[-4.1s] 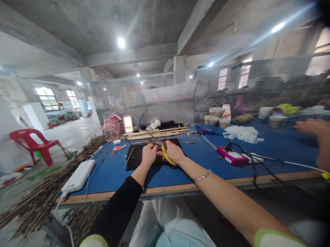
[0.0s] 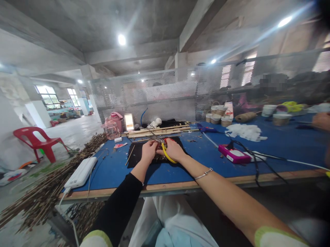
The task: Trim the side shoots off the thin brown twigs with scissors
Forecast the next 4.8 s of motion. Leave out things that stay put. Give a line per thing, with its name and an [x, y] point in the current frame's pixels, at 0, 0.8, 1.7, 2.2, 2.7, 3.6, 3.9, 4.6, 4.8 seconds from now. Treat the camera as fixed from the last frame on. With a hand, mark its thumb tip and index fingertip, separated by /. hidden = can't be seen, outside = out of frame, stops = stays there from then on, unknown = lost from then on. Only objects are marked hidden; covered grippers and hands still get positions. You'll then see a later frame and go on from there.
yellow-handled scissors: [163, 145] [163, 145] [163, 145] [163, 146] [163, 144] [174, 135] [180, 137] [180, 137] [184, 137]
thin brown twig: [157, 143] [155, 144] [155, 143] [155, 143] [156, 142] [141, 137] hidden hidden hidden
left hand: [157, 142]/[160, 142] [155, 142]/[157, 143] [155, 142]/[157, 140] [155, 142]/[157, 142] [154, 142]/[153, 144] [139, 138]/[142, 138] [153, 144]/[151, 143] [143, 134]/[147, 138] [141, 135]/[146, 140]
right hand: [157, 151]/[165, 144] [158, 150]/[167, 146] [158, 151]/[165, 146] [158, 150]/[165, 147] [161, 147]/[169, 144] [177, 137]/[178, 133] [181, 140]/[184, 138] [182, 142]/[183, 139] [184, 140]/[185, 139]

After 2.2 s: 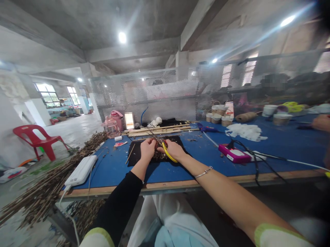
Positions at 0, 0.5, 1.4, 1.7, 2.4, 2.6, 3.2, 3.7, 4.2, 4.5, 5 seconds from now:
yellow-handled scissors: [163, 145] [164, 143] [175, 134] [180, 137] [180, 136] [184, 136] [184, 134] [182, 136] stops
thin brown twig: [156, 142] [156, 141] [141, 136] hidden hidden hidden hidden hidden hidden hidden hidden
thin brown twig: [130, 153] [130, 153] [130, 153] [130, 153] [130, 153] [130, 153] [137, 142] [141, 139] [151, 132] [157, 136] [160, 146]
left hand: [155, 140]/[158, 141] [154, 140]/[154, 143] [140, 137]/[142, 137] [153, 143]/[151, 142] [143, 133]/[147, 137] [141, 134]/[146, 139] [135, 145]/[132, 148] [140, 138]/[142, 142] [142, 126]/[144, 125] [145, 129]/[147, 129] [157, 138]/[157, 140]
right hand: [158, 149]/[165, 146] [161, 146]/[169, 143] [177, 136]/[179, 133] [181, 139]/[185, 137] [182, 141]/[183, 138] [185, 140]/[185, 138] [180, 135]/[184, 138] [178, 137]/[182, 140] [177, 138]/[182, 141] stops

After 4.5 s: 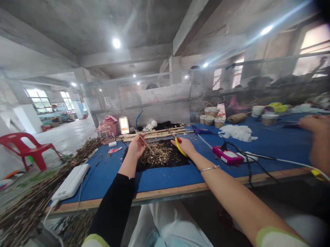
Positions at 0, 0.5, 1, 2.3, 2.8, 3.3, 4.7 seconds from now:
yellow-handled scissors: [176, 140] [176, 140] [175, 141] [170, 140] [164, 141] [161, 143] [159, 146]
thin brown twig: [146, 144] [150, 155] [154, 154] [143, 156] [146, 152] [151, 156] [151, 161]
left hand: [139, 133]/[141, 134] [152, 142]/[152, 144] [153, 143]/[153, 146] [151, 142]/[152, 146] [152, 142]/[153, 145] [156, 144]/[155, 146] [157, 144]/[155, 147]
right hand: [172, 142]/[177, 143] [172, 143]/[175, 143] [171, 143]/[176, 143] [166, 142]/[171, 143] [159, 145]/[162, 144] [156, 150]/[158, 145] [153, 151]/[160, 151]

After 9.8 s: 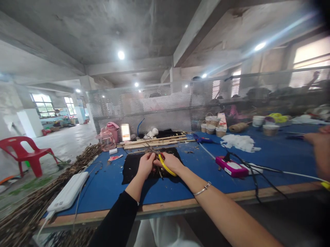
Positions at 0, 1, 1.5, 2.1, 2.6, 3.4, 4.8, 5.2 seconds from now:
thin brown twig: [159, 169] [158, 167] [158, 170] [154, 168] [156, 165] [155, 165] [154, 161] [153, 162]

